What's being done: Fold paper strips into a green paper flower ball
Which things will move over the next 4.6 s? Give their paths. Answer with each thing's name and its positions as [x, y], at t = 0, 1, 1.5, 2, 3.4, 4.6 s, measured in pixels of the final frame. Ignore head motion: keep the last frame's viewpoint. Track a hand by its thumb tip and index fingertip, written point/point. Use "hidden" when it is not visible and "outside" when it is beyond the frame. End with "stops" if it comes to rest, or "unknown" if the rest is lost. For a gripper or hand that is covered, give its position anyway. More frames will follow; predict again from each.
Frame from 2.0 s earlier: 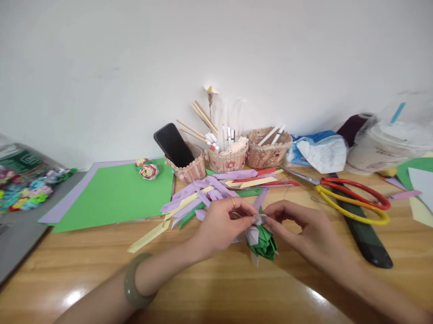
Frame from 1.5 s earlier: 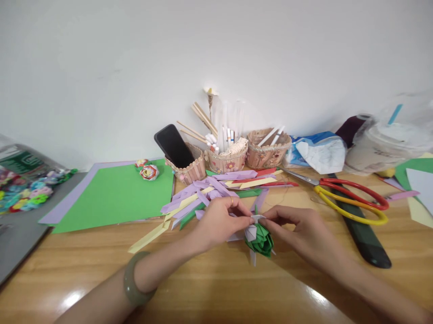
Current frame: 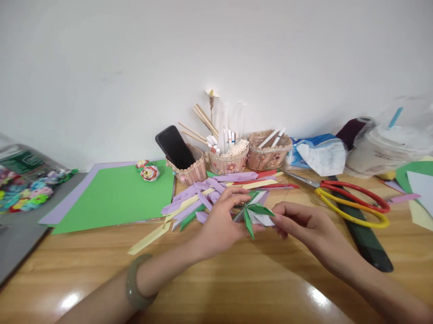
green and lilac paper flower ball: [254, 214] [256, 211] [268, 223] [262, 231] [265, 246] [262, 250]
left hand: [267, 230]/[258, 204] [261, 216]/[253, 198] [260, 219]/[264, 206] [255, 219]/[265, 210] [268, 227]/[252, 221] [260, 227]/[257, 227]
right hand: [267, 212]/[279, 233] [274, 209]/[289, 229] [273, 206]/[276, 219] [268, 217]/[268, 220] [262, 222]/[263, 231] [263, 227]/[267, 235]

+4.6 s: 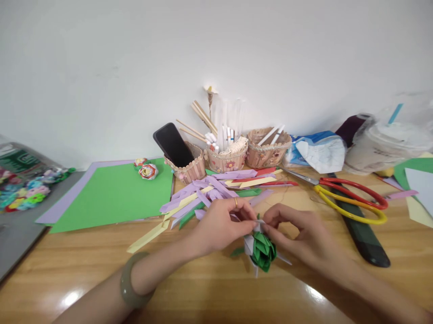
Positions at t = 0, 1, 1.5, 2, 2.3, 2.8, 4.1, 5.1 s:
green and lilac paper flower ball: [260, 248] [256, 241] [262, 236] [257, 214] [254, 211] [254, 211] [267, 232] [267, 239]
left hand: [259, 225]/[256, 225] [252, 227]/[251, 224] [258, 220]/[257, 216] [249, 211]/[254, 213] [245, 207]/[247, 210] [243, 205]/[246, 209] [263, 218]/[257, 216] [257, 217]/[262, 214]
right hand: [262, 224]/[266, 232] [257, 224]/[257, 225] [271, 216]/[270, 224] [267, 212]/[275, 227] [266, 212]/[274, 227] [266, 212]/[276, 228] [270, 205]/[262, 208] [263, 216]/[261, 203]

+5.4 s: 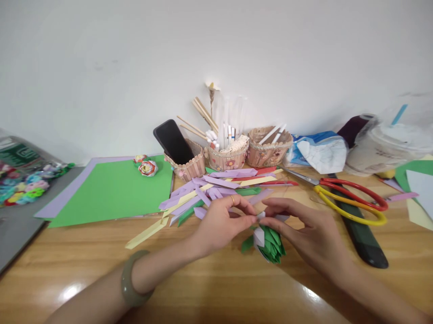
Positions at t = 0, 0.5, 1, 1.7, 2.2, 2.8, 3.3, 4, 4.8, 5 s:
green and lilac paper flower ball: [269, 241] [266, 239] [266, 240] [268, 244] [269, 243] [268, 240] [266, 245] [257, 245] [255, 247] [255, 241]
left hand: [259, 219]/[255, 217] [258, 218]/[256, 215] [260, 219]/[258, 215] [264, 229]/[255, 220] [268, 227]/[256, 223] [262, 222]/[256, 223] [266, 223]/[256, 221] [260, 225]/[253, 217] [250, 223]/[252, 224] [253, 220]/[252, 218]
right hand: [261, 218]/[260, 204] [263, 220]/[261, 207] [261, 220]/[260, 207] [262, 221]/[260, 210] [266, 220]/[263, 214] [264, 220]/[262, 218] [262, 221]/[269, 225] [257, 218]/[262, 224] [258, 221]/[259, 229] [261, 220]/[260, 226]

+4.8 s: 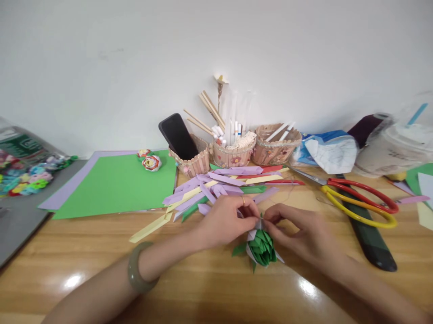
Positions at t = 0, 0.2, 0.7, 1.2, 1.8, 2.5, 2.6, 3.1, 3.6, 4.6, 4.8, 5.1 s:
green and lilac paper flower ball: [261, 246] [262, 240] [264, 238] [265, 238] [263, 214] [263, 211] [262, 210] [262, 209] [266, 209] [256, 240] [254, 240] [260, 233]
left hand: [257, 221]/[258, 223] [260, 219]/[259, 217] [261, 218]/[253, 219] [260, 217]/[255, 221] [257, 209]/[259, 212] [255, 213]/[256, 214] [255, 212]/[254, 214] [252, 207]/[252, 207] [253, 204]/[254, 204] [249, 218]/[249, 220] [248, 218]/[252, 219] [258, 205]/[265, 212]
right hand: [265, 220]/[266, 228] [269, 219]/[267, 225] [262, 216]/[263, 223] [271, 220]/[264, 222] [279, 207]/[279, 218] [271, 208]/[278, 221] [273, 208]/[279, 222] [275, 207]/[281, 220] [278, 209]/[289, 221] [270, 214]/[264, 210] [267, 223]/[261, 222] [271, 215]/[257, 207]

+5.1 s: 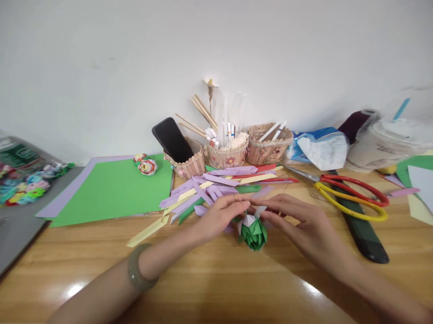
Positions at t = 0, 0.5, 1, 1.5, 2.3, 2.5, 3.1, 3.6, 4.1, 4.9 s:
green and lilac paper flower ball: [253, 231] [260, 233] [260, 232] [263, 230] [262, 228] [265, 226] [265, 244] [256, 246] [258, 257] [253, 242]
left hand: [250, 204]/[259, 210] [255, 213]/[261, 208] [251, 208]/[257, 206] [254, 211]/[257, 209] [256, 214]/[263, 214] [254, 215]/[260, 218] [264, 222]/[263, 222] [261, 218]/[255, 218] [259, 226]/[255, 222] [254, 222]/[252, 215]
right hand: [263, 213]/[250, 206] [262, 211]/[253, 209] [265, 210]/[258, 209] [266, 216]/[253, 207] [272, 217]/[257, 207] [270, 216]/[258, 207] [268, 220]/[272, 226] [259, 220]/[257, 228] [257, 224]/[260, 235] [254, 220]/[258, 224]

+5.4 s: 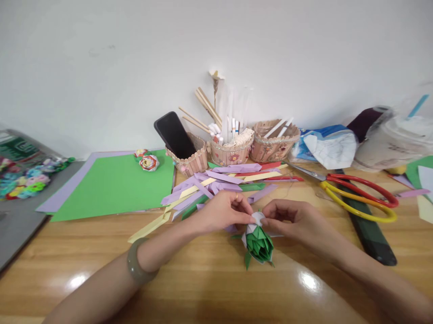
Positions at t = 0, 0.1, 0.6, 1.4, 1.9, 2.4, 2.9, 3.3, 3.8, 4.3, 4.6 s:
green and lilac paper flower ball: [258, 241] [259, 240] [263, 235] [256, 209] [258, 209] [257, 211] [255, 211] [252, 212] [253, 218] [257, 227] [265, 234]
left hand: [263, 224]/[251, 217] [263, 223]/[251, 217] [255, 211]/[257, 211] [277, 233]/[266, 187] [275, 230]/[265, 201] [278, 230]/[261, 201] [278, 232]/[260, 201] [251, 194]/[260, 198] [247, 206]/[256, 194] [242, 181]/[247, 197] [269, 221]/[267, 214]
right hand: [257, 220]/[262, 225] [256, 218]/[261, 225] [266, 215]/[262, 220] [271, 209]/[278, 232] [271, 213]/[285, 225] [269, 216]/[276, 229] [264, 217]/[272, 231] [270, 210]/[277, 226] [271, 201]/[261, 200] [271, 204]/[264, 201] [269, 212]/[258, 211]

